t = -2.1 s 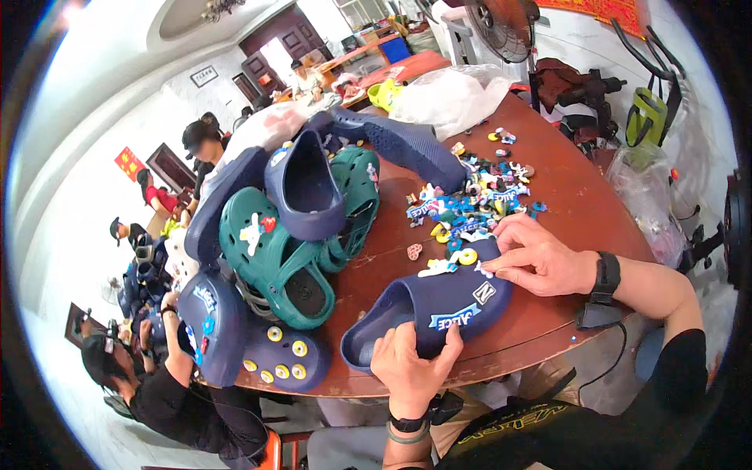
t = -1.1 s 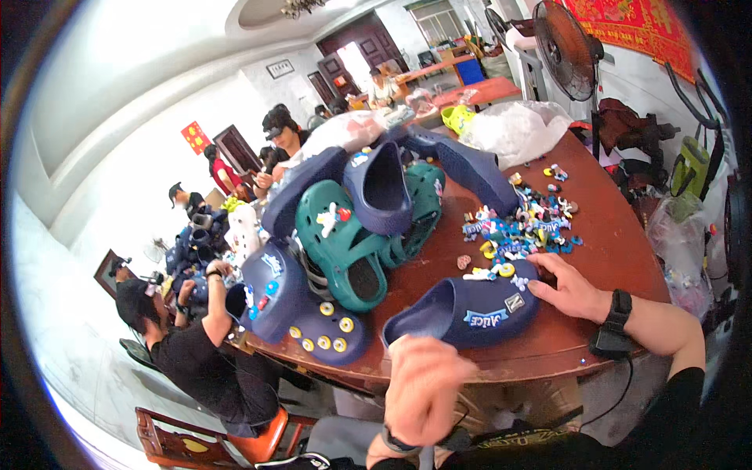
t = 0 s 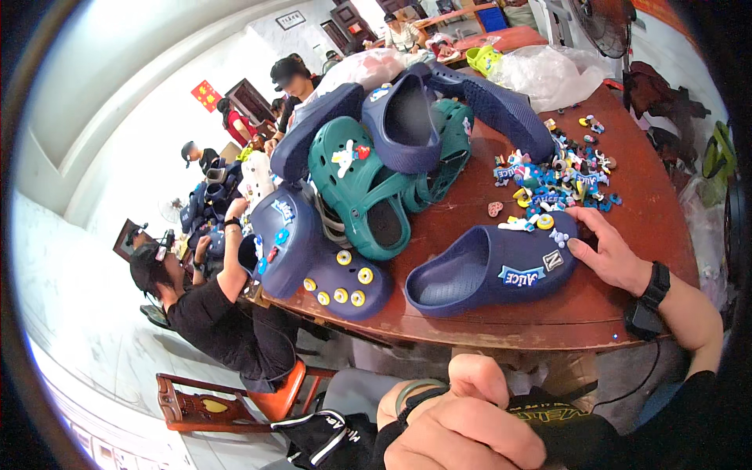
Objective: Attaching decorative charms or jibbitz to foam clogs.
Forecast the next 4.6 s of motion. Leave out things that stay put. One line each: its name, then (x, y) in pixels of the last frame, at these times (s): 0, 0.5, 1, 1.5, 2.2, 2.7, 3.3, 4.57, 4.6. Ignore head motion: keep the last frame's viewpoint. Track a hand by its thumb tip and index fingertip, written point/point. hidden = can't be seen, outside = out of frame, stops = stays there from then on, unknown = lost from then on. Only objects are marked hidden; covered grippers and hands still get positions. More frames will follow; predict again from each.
navy clog with Alice and N charms: (493, 268) (493, 268) (493, 268) (493, 268) (495, 266) (492, 266) (310, 73) (333, 100) (333, 100)
navy clog with flower charms: (508, 115) (508, 115) (508, 115) (508, 115) (508, 115) (508, 115) (508, 115) (490, 108) (488, 106)
left hand: outside (365, 467)/outside (363, 456)/outside outside (463, 319)/(454, 299) (460, 334)/(448, 322) (308, 95)/(289, 95) (484, 108)/(469, 106) (477, 112)/(466, 105)
right hand: (570, 247)/(568, 213) (569, 249)/(567, 214) (566, 249)/(567, 215) (563, 250)/(562, 216) (561, 253)/(561, 215) (588, 216)/(567, 208) (558, 257)/(546, 239) (545, 270)/(537, 254) (545, 270)/(537, 254)

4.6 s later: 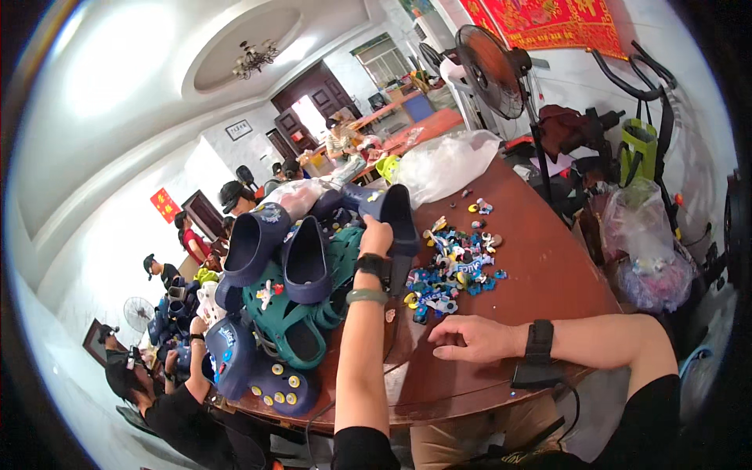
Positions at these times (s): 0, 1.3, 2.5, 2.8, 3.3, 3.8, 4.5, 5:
navy clog with flower charms: (391, 217) (413, 369) (416, 369) (420, 368) (425, 368) (417, 375) (407, 371) (408, 363)
blue flower charm: hidden (451, 363) (451, 363) (451, 363) (451, 363) (451, 363) (451, 363) (444, 349)
white long-eared bunny charm: hidden (414, 338) (414, 338) (414, 338) (414, 338) (408, 339) (433, 307) (433, 308)
left hand: (380, 227)/(371, 221) (426, 388)/(395, 397) (434, 379)/(398, 395) (430, 386)/(391, 400) (423, 393)/(379, 398) (433, 386)/(398, 394) (438, 373)/(405, 387) (432, 364)/(403, 380)
right hand: (436, 355)/(432, 343) (463, 346)/(451, 315) (473, 318)/(470, 315) (453, 341)/(442, 325) (448, 313)/(448, 320) (416, 345)/(415, 340) (438, 304)/(447, 314) (462, 358)/(446, 318)

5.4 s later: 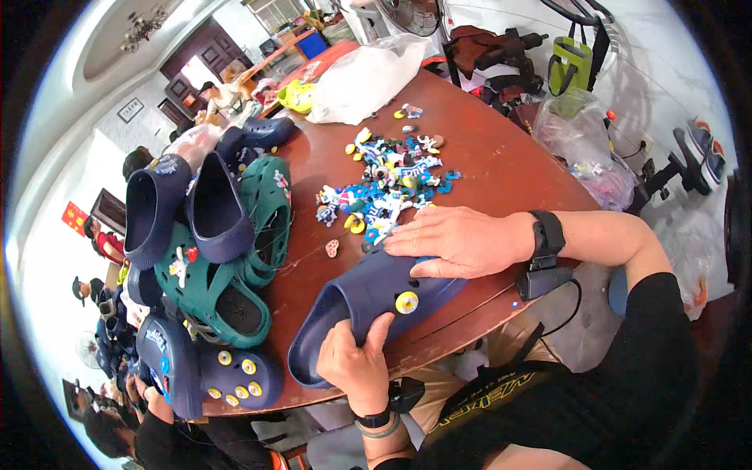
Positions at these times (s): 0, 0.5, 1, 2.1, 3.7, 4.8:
navy clog with flower charms: (376, 305) (364, 304) (373, 295) (402, 306) (383, 325) (379, 318)
round yellow and white charm: (407, 302) (407, 302) (426, 274) (430, 212) hidden hidden
left hand: (392, 314)/(360, 331) (403, 293)/(373, 324) (407, 288)/(378, 313) (405, 357)/(353, 372) (426, 351)/(401, 349) (417, 349)/(369, 360)
right hand: (416, 279)/(393, 250) (435, 289)/(428, 248) (447, 270)/(446, 253) (421, 195)/(419, 181) (375, 151)/(370, 147) (442, 307)/(400, 294)

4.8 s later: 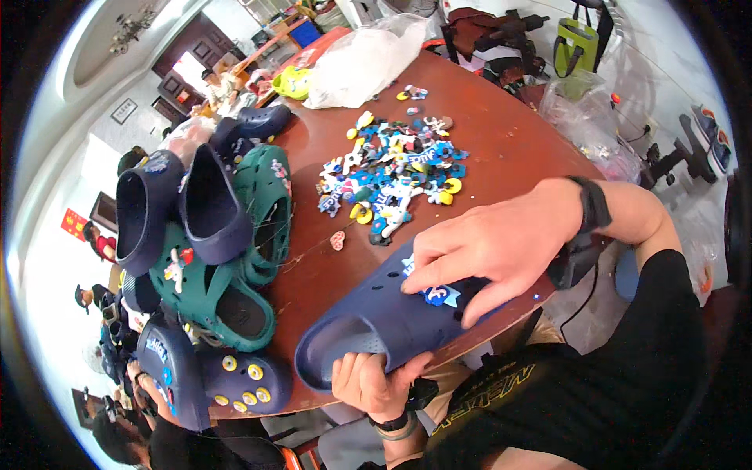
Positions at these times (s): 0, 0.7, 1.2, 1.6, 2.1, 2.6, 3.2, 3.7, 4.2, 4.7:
navy clog with flower charms: (394, 315) (411, 307) (405, 316) (412, 295) (413, 295) (412, 296) (410, 294) (410, 292) (398, 285) (386, 288)
blue Alice banner charm: (430, 289) (382, 270) (383, 274) (384, 253) stops
white bunny charm with blue hat: hidden hidden hidden hidden hidden hidden hidden (411, 173) (424, 195) (424, 273)
left hand: (436, 347)/(384, 360) (435, 350)/(378, 361) (432, 352)/(374, 365) (421, 341)/(368, 358) (412, 341)/(360, 353) (415, 342)/(362, 355) (419, 339)/(367, 354) (416, 335)/(365, 352) (401, 315)/(363, 338) (403, 311)/(369, 337)
right hand: (465, 304)/(419, 292) (403, 273)/(391, 264) (427, 285)/(414, 275) (432, 144)/(426, 142) (434, 182)/(429, 172) (449, 150)/(440, 147) (408, 199)/(400, 184) (416, 173)/(405, 169) (443, 195)/(421, 188) (456, 277)/(433, 270)

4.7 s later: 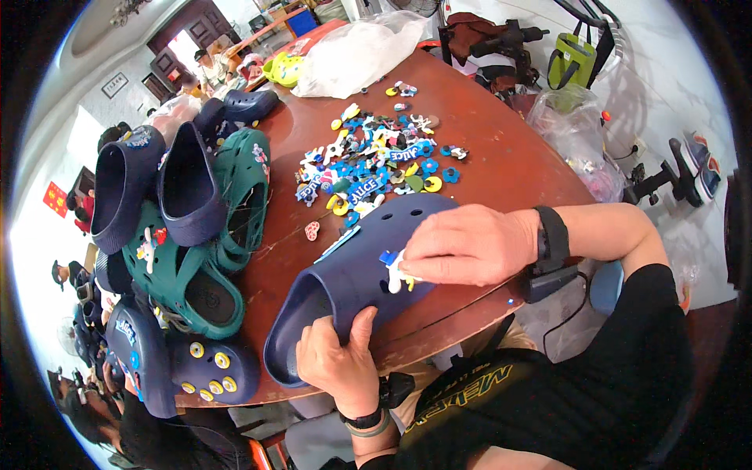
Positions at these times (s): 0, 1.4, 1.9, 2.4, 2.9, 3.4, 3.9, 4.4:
navy clog with flower charms: (358, 282) (368, 279) (369, 278) (361, 280) (355, 284) (356, 296) stops
white bunny charm with blue hat: (398, 269) (390, 305) stops
blue flower charm: hidden (434, 167) (435, 228) (432, 232) (430, 232) (436, 273) stops
blue flower charm: hidden hidden hidden hidden hidden hidden (426, 167) (408, 216)
left hand: (374, 306)/(338, 331) (371, 317)/(326, 337) (372, 319)/(326, 335) (373, 319)/(327, 338) (368, 311)/(334, 335) (386, 324)/(328, 299) (401, 339)/(330, 322) (403, 341)/(340, 323)
right hand: (431, 276)/(408, 266) (437, 176)/(428, 169) (427, 231)/(425, 225) (456, 257)/(454, 241) (436, 248)/(432, 230) (442, 263)/(451, 250) (431, 175)/(421, 173) (416, 230)/(409, 221)

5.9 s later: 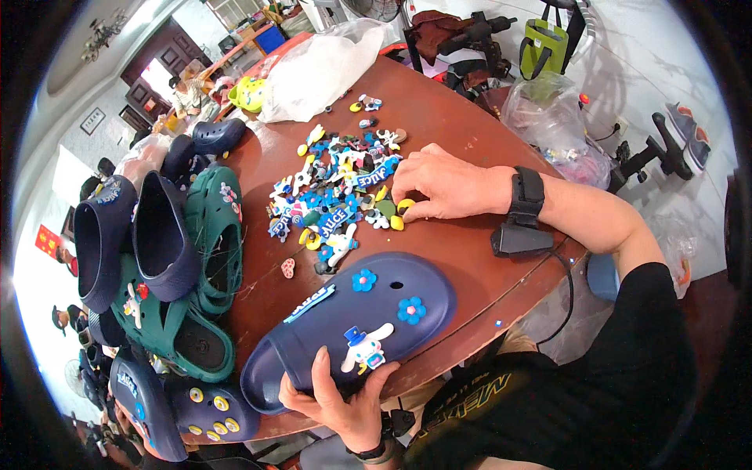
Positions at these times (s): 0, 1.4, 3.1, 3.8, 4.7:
navy clog with flower charms: (348, 327) (330, 339) (332, 338) (337, 334) (340, 346)
yellow ring charm: (405, 207) (412, 267) (408, 264) (408, 263) (423, 253)
left hand: (395, 367)/(322, 353) (400, 349)/(346, 329) (396, 342)/(344, 325) (385, 350)/(317, 342) (354, 395)/(330, 396)
right hand: (403, 213)/(400, 206) (429, 273)/(422, 271) (411, 275)/(401, 265) (412, 278)/(387, 245) (431, 270)/(379, 225)

